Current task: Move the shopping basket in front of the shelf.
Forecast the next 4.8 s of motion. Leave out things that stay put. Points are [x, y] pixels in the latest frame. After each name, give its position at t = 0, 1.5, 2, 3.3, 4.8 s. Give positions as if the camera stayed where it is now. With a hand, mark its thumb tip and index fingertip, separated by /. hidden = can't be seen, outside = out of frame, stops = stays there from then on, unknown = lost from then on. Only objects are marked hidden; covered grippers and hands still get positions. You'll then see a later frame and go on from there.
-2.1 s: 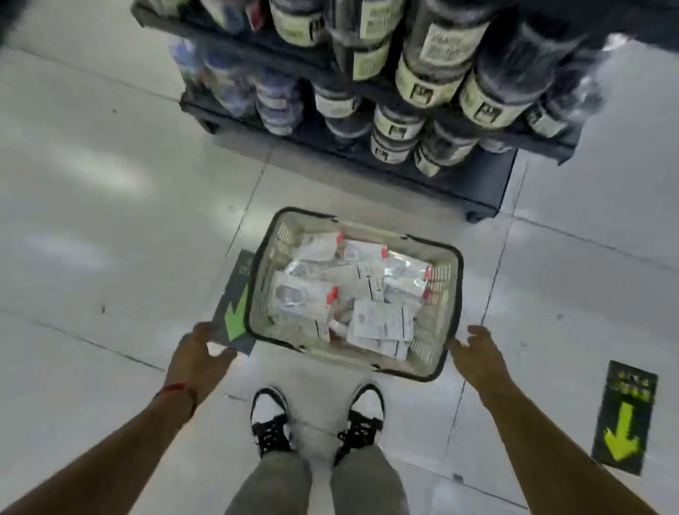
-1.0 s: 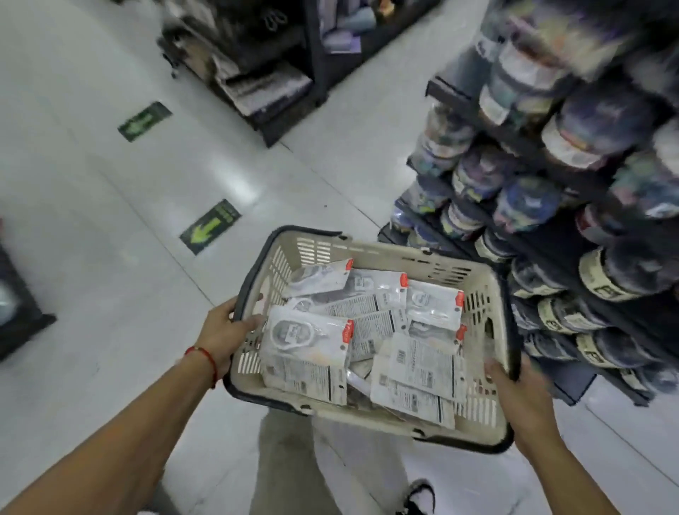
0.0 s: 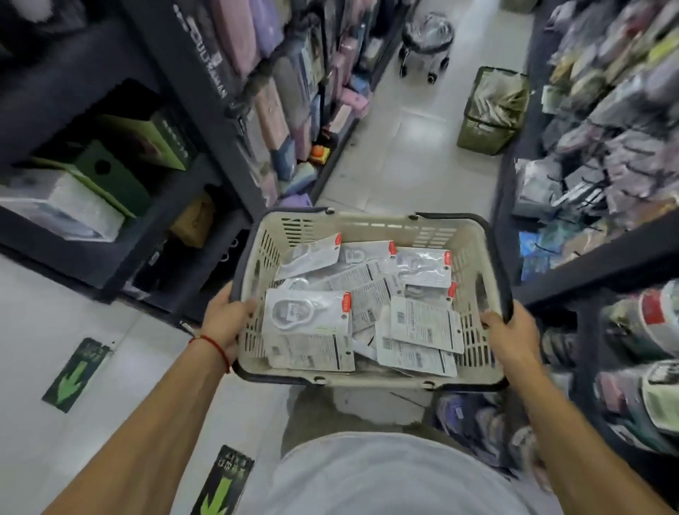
beige shopping basket with black rim: [369, 301] outside outside outside [503, 48]
left hand: [258, 302]/[258, 282] outside outside outside [500, 28]/[495, 26]
right hand: [487, 313]/[488, 309] outside outside outside [501, 55]/[498, 65]

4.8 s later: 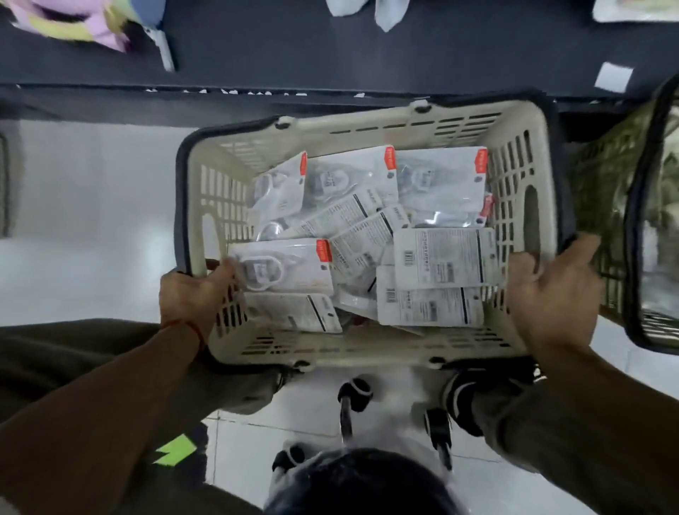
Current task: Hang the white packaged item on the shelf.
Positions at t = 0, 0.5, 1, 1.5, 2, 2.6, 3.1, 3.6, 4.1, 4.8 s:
beige shopping basket with black rim: [373, 234] [374, 244] [371, 265] stops
white correction tape pack with red tag: hidden hidden hidden hidden hidden [390, 205] [321, 183] [277, 218] [289, 243] [205, 236]
white correction tape pack with red tag: hidden hidden hidden [396, 269] [262, 207] [284, 201] [265, 201] [227, 245] [247, 242] hidden
white correction tape pack with red tag: hidden hidden hidden hidden hidden hidden hidden hidden [231, 234] [142, 166]
left hand: [228, 256]/[219, 278] [243, 246]/[184, 220] [328, 268]/[324, 232] [398, 297]/[369, 241] [238, 212]/[214, 195] [289, 237]/[278, 204] [272, 219]/[291, 190] [228, 213]/[256, 217] [261, 258]/[258, 223] [235, 268]/[160, 194]
right hand: [532, 255]/[557, 252] [368, 311]/[422, 240] [421, 283]/[423, 248] [414, 229]/[399, 228] [382, 275]/[435, 239] [426, 263]/[450, 225] [311, 219]/[326, 212] [277, 260]/[313, 219] [269, 280]/[302, 233] [297, 187]/[292, 192]

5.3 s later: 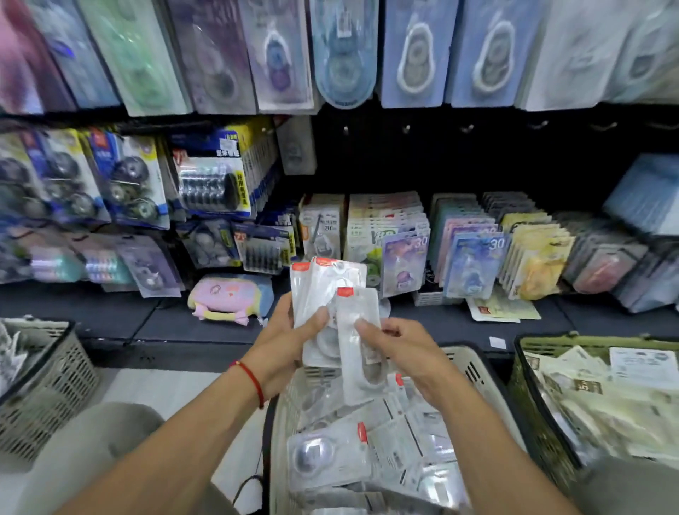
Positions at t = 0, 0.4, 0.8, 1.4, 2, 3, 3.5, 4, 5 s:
white correction tape pack with red tag: [360, 342] [348, 235] [354, 167] [349, 167] [350, 149] hidden hidden hidden hidden
white correction tape pack with red tag: [331, 303] [301, 216] [277, 198] [282, 189] [297, 197] [348, 168] [346, 143] [346, 143] hidden
white correction tape pack with red tag: hidden hidden hidden hidden hidden [281, 205] [287, 203] [316, 193] [343, 146]
white correction tape pack with red tag: [300, 297] [263, 203] [230, 184] [234, 175] [252, 180] [242, 194] [249, 191] [269, 186] [305, 196]
left hand: [328, 312]/[318, 293] [296, 209]/[273, 194] [266, 190]/[240, 181] [274, 182]/[246, 175] [292, 193]/[267, 182] [277, 192]/[256, 189] [287, 192]/[264, 185] [299, 195]/[275, 185] [310, 214]/[286, 183]
right hand: [354, 321]/[361, 335] [343, 219]/[349, 230] [351, 172]/[361, 150] [349, 163]/[359, 144] [363, 181]/[380, 175] [347, 164]/[352, 162] [357, 190]/[378, 186] [320, 195]/[318, 184] [332, 195]/[334, 200]

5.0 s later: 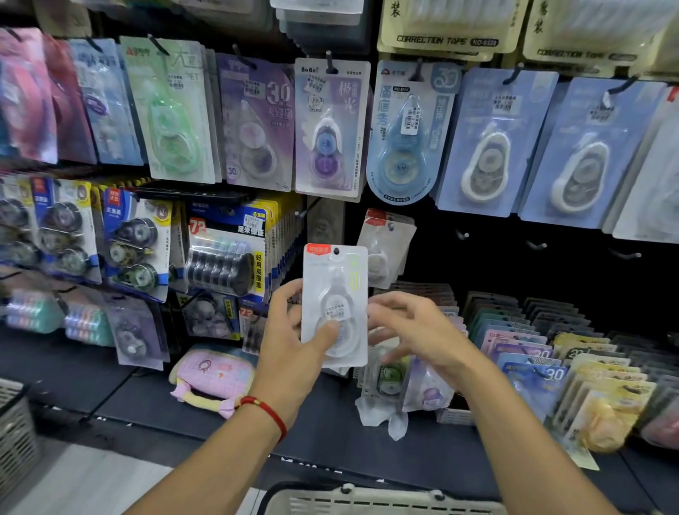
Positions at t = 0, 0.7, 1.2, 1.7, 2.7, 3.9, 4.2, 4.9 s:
white correction tape pack with red tag: [334, 305] [390, 272] [392, 246] [382, 235] stops
left hand: [335, 325]/[313, 284] [367, 336]/[360, 289] [353, 346]/[342, 301] [328, 415]/[337, 379] outside outside outside outside
right hand: [366, 304]/[365, 306] [405, 277]/[401, 278] [375, 304]/[378, 269] [378, 306]/[374, 287] outside outside outside outside

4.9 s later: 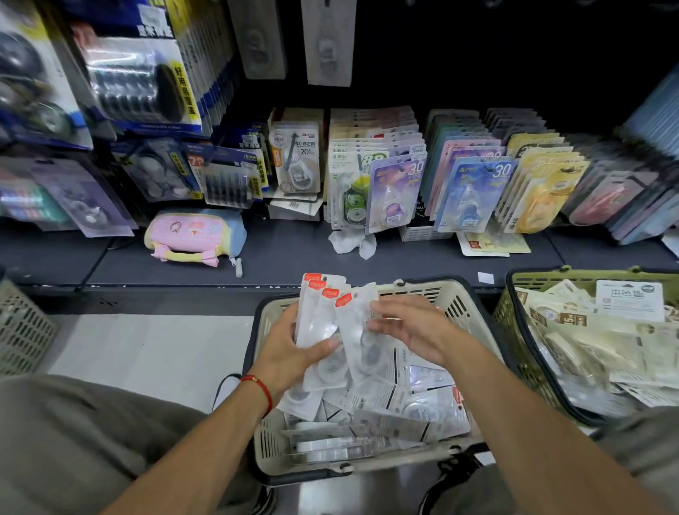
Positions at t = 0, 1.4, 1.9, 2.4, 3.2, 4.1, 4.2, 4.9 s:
white correction tape pack with red tag: [366, 334] [349, 74] [337, 65] [336, 52] outside hidden hidden hidden
white correction tape pack with red tag: [329, 340] [250, 95] [241, 87] [252, 97] [314, 73] [325, 30] stops
white correction tape pack with red tag: [312, 319] [194, 58] [180, 56] [198, 73] [255, 79] [260, 79] [267, 80] [337, 55]
white correction tape pack with red tag: [304, 303] hidden [150, 5] [169, 38] [205, 58] [210, 55] [218, 58] [258, 74]
left hand: [342, 340]/[322, 305] [254, 84]/[207, 66] [244, 81]/[191, 52] [261, 99]/[213, 72] [266, 91]/[238, 81] [268, 101]/[237, 76] [275, 100]/[245, 77] [272, 108]/[250, 87]
right hand: [368, 305]/[363, 308] [354, 61]/[362, 58] [337, 47]/[350, 50] [339, 70]/[358, 61] [322, 82]/[323, 83] [338, 100]/[370, 87] [330, 106]/[342, 95] [351, 74]/[349, 74]

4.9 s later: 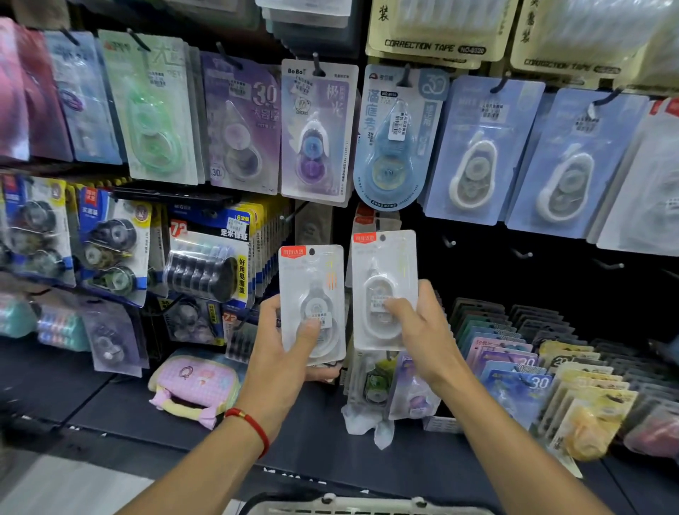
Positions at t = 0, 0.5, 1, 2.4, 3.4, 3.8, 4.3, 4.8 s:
white correction tape pack with red tag: [384, 289] [381, 282] [381, 256] hidden hidden hidden hidden hidden
white correction tape pack with red tag: [312, 304] [303, 299] [336, 304] [361, 248] [373, 288] stops
left hand: [316, 316]/[301, 296] [308, 314]/[293, 292] [342, 327]/[326, 289] [319, 396]/[319, 349] outside outside outside outside
right hand: [394, 300]/[390, 293] [387, 279]/[392, 284] [346, 326]/[346, 322] [361, 286]/[359, 254] outside outside/[333, 495] outside outside

